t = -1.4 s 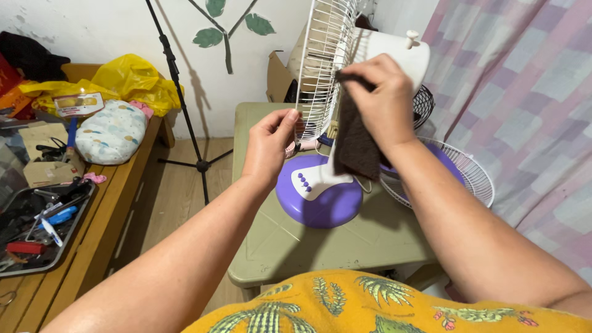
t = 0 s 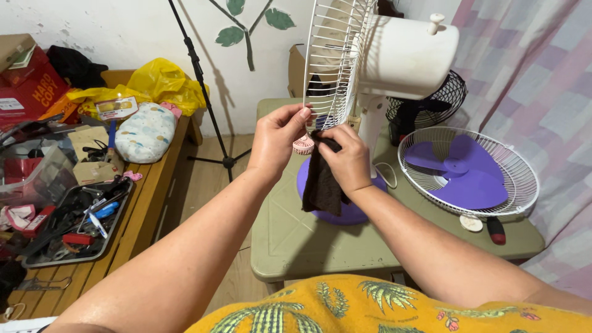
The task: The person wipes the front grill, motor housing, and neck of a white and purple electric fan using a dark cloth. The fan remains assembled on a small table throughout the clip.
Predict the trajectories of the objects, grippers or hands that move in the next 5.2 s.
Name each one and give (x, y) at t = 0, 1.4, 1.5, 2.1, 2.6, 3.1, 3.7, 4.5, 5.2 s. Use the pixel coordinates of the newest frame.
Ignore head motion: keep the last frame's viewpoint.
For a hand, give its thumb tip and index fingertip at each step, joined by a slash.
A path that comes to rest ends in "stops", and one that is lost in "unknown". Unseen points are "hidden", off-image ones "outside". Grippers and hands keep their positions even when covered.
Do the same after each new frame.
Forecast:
dark brown cloth: (321, 180) (351, 143) (352, 144) (348, 139) (359, 150) (346, 157) (344, 146) (349, 143) (338, 155)
left hand: (305, 111)/(311, 108) (300, 109)/(314, 121) stops
right hand: (321, 142)/(324, 135) (348, 89)/(352, 86) (347, 92)/(350, 90) (349, 84)/(352, 84) (349, 100)/(348, 97) (343, 112)/(345, 110) (349, 98)/(352, 98) (352, 87)/(353, 92) (346, 101)/(347, 106)

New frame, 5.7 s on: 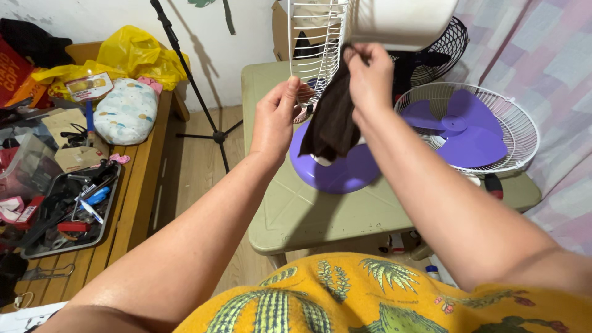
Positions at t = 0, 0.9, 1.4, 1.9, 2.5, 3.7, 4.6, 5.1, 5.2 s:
dark brown cloth: (333, 115) (335, 132) (312, 157) (306, 155) (306, 153) (326, 143) (352, 126) (346, 130) (347, 133)
left hand: (295, 78)/(310, 93) (294, 80)/(311, 95) (292, 80)/(308, 93) (300, 82)/(309, 93) (300, 83)/(303, 93) (293, 80)/(300, 92) stops
right hand: (347, 49)/(349, 50) (341, 74)/(343, 77) (311, 102)/(316, 101) (311, 103)/(316, 101) (306, 98)/(312, 95) (332, 92)/(341, 92) (341, 73)/(343, 67) (342, 82)/(343, 72) (342, 84)/(343, 74)

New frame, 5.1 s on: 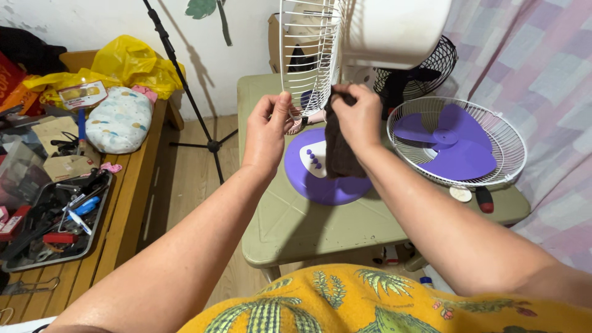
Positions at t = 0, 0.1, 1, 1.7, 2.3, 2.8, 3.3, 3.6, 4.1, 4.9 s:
dark brown cloth: (339, 143) (340, 146) (351, 126) (347, 137) (338, 133) (331, 137) (334, 137) (342, 145) (333, 156) (333, 151)
right hand: (335, 98)/(336, 88) (335, 99)/(336, 90) (353, 89)/(355, 86) (339, 85)/(340, 78) (344, 78)/(338, 72) (338, 85)/(336, 79) (338, 74)/(336, 74) (336, 91)/(336, 88) (333, 114)/(331, 107) (330, 113)/(334, 108)

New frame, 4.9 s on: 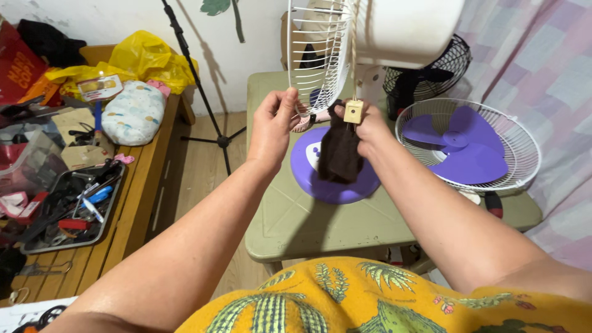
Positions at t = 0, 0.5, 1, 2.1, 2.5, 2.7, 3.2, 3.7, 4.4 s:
dark brown cloth: (339, 148) (329, 148) (341, 146) (349, 132) (335, 146) (334, 148) (326, 151) (330, 147) (331, 143)
right hand: (338, 110)/(343, 104) (335, 107)/(339, 104) (349, 102)/(350, 98) (352, 87)/(354, 79) (347, 108)/(343, 101) (334, 110)/(334, 103) (335, 104)/(329, 104) (345, 108)/(340, 102) (344, 104)/(345, 99)

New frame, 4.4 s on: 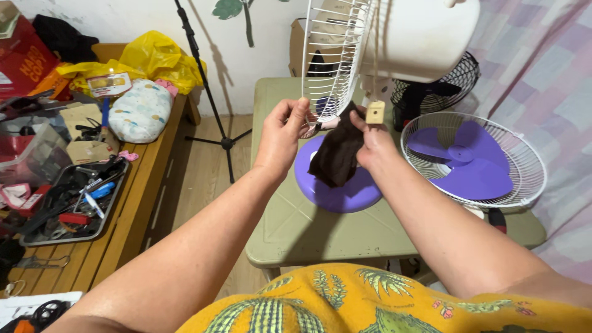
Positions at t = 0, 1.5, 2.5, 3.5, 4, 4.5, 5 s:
dark brown cloth: (337, 151) (318, 168) (338, 151) (362, 81) (362, 84) (361, 64) (373, 69)
left hand: (304, 102)/(310, 112) (307, 100)/(312, 112) (307, 100)/(313, 111) (305, 101)/(310, 113) (305, 100)/(311, 111) (305, 94)/(311, 94) (307, 94)/(313, 92)
right hand: (351, 114)/(353, 109) (334, 127)/(333, 119) (350, 103)/(353, 100) (375, 22)/(385, 13) (368, 23)/(374, 8) outside outside

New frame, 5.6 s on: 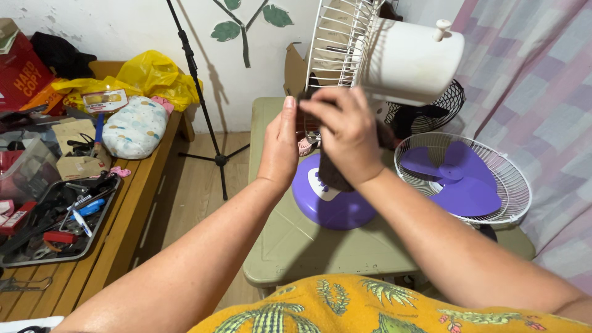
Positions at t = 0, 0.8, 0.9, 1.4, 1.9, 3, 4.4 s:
dark brown cloth: (330, 166) (360, 144) (364, 139) (371, 97) (375, 81) (390, 115) (378, 73)
left hand: (288, 101)/(313, 113) (312, 113)/(317, 111) (312, 112)/(317, 111) (314, 111)/(320, 113) (311, 112)/(318, 114) stops
right hand: (326, 120)/(308, 106) (356, 98)/(350, 81) (366, 90)/(363, 74) (372, 34)/(378, 16) (380, 11)/outside (377, 59)/(377, 46) (382, 9)/outside

